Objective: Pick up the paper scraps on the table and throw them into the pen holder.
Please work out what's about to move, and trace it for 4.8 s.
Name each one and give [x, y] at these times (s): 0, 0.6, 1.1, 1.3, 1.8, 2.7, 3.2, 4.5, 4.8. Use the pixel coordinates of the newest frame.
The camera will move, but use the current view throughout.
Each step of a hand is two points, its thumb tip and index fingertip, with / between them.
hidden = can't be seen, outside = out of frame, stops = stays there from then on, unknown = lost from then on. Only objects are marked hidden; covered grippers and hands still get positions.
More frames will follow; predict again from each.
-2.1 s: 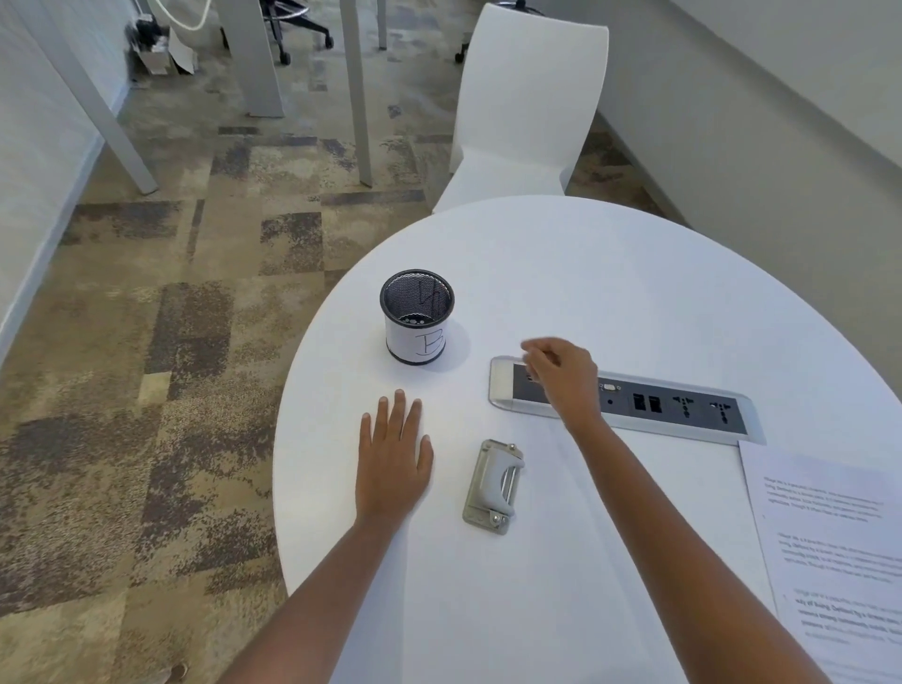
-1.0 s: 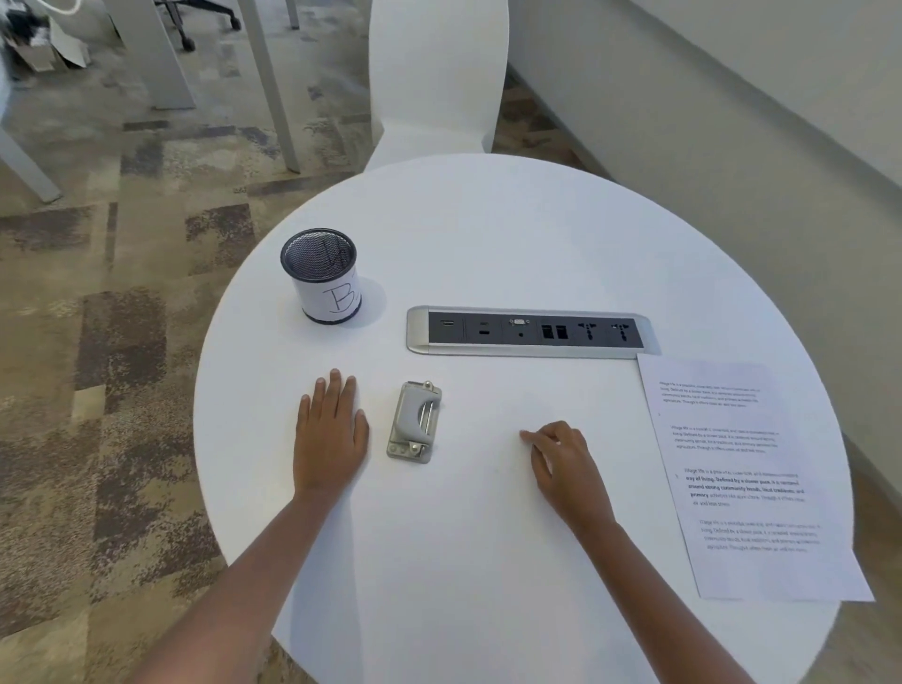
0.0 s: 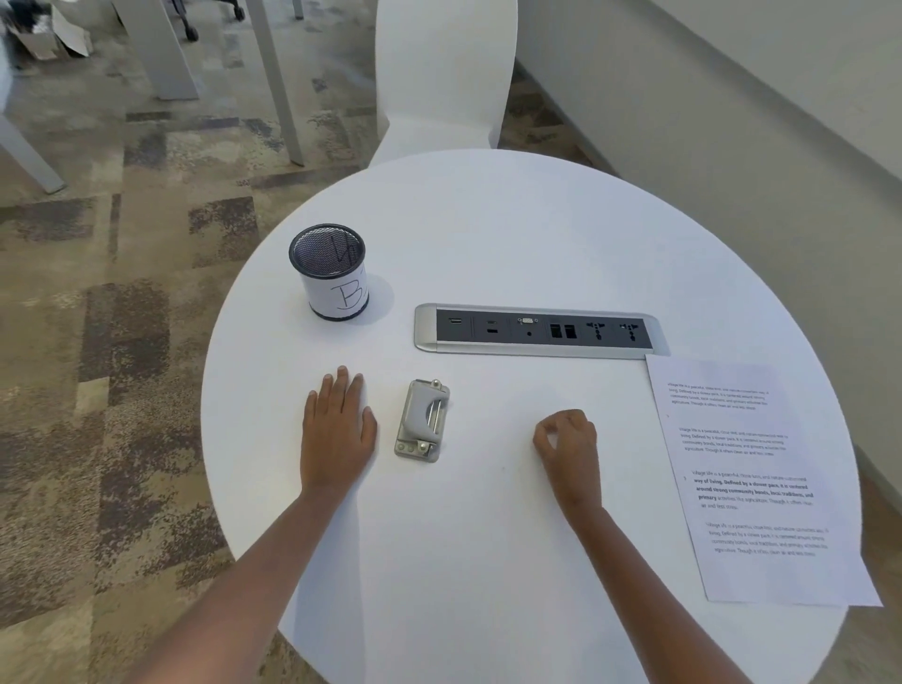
tiny white paper scrap: [540, 427] [466, 306] [348, 236] [342, 237] hidden hidden hidden hidden hidden
left hand: [364, 413]/[355, 394] [362, 403]/[359, 382] [359, 406]/[359, 382] [362, 413]/[360, 382] [357, 407]/[356, 381] [371, 449]/[366, 426] stops
right hand: [545, 434]/[537, 441] [469, 304]/[464, 310] [365, 243]/[357, 253] [361, 245]/[351, 248] [476, 351]/[463, 347] [567, 465]/[537, 425] [524, 469]/[522, 462] [548, 453]/[566, 472] [545, 456]/[534, 466]

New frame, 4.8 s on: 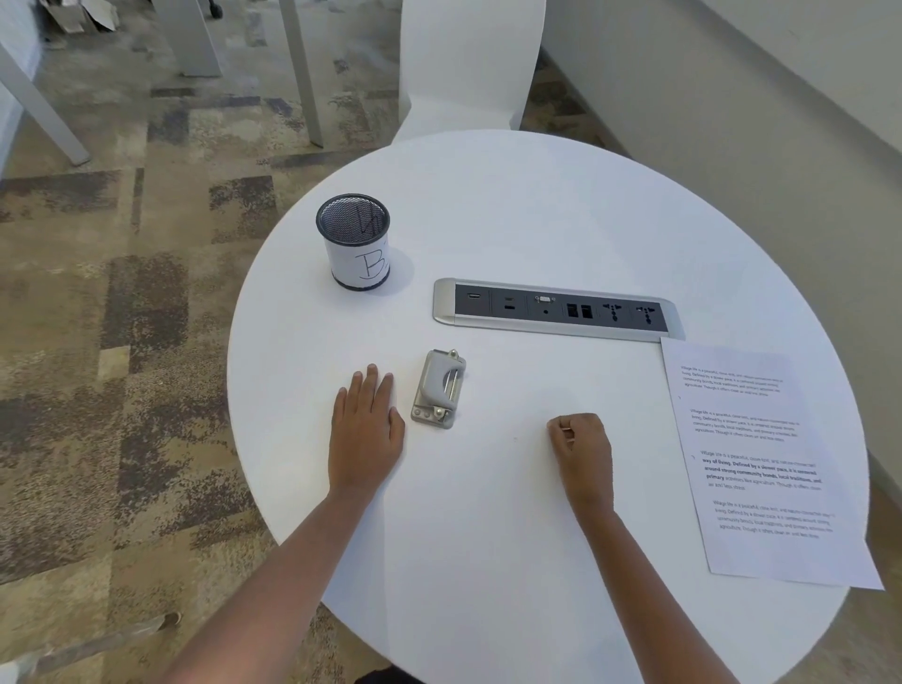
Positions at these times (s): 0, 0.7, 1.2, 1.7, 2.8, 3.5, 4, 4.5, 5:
tiny white paper scrap: hidden hidden hidden [543, 416] hidden [388, 220] [362, 206] hidden hidden
left hand: [386, 420]/[383, 388] [387, 418]/[382, 387] [387, 413]/[384, 390] [386, 420]/[383, 388] [386, 416]/[383, 390] [384, 382]/[387, 352] [385, 384]/[387, 353] [383, 378]/[386, 355] [380, 381]/[381, 359]
right hand: [558, 428]/[546, 438] [556, 424]/[549, 431] [560, 422]/[550, 430] [555, 422]/[543, 418] [552, 404]/[543, 408] [396, 217]/[397, 237] [374, 203]/[375, 218] [398, 218]/[387, 221] [525, 364]/[512, 360]

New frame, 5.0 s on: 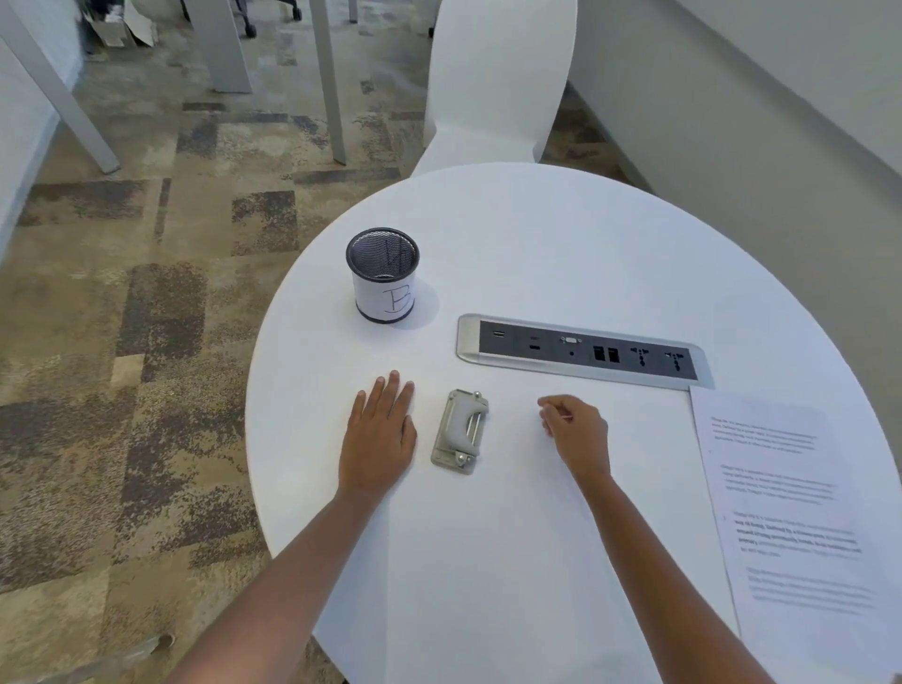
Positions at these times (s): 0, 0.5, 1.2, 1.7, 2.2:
tiny white paper scrap: hidden [548, 491] [542, 483] [503, 396] [464, 307]
left hand: [403, 421]/[403, 396] [408, 442]/[401, 415] [408, 446]/[401, 419] [407, 441]/[403, 405] [403, 400]/[401, 375]
right hand: [552, 410]/[538, 404] [562, 506]/[550, 491] [556, 483]/[552, 488] [517, 428]/[513, 432] [449, 298]/[445, 305]

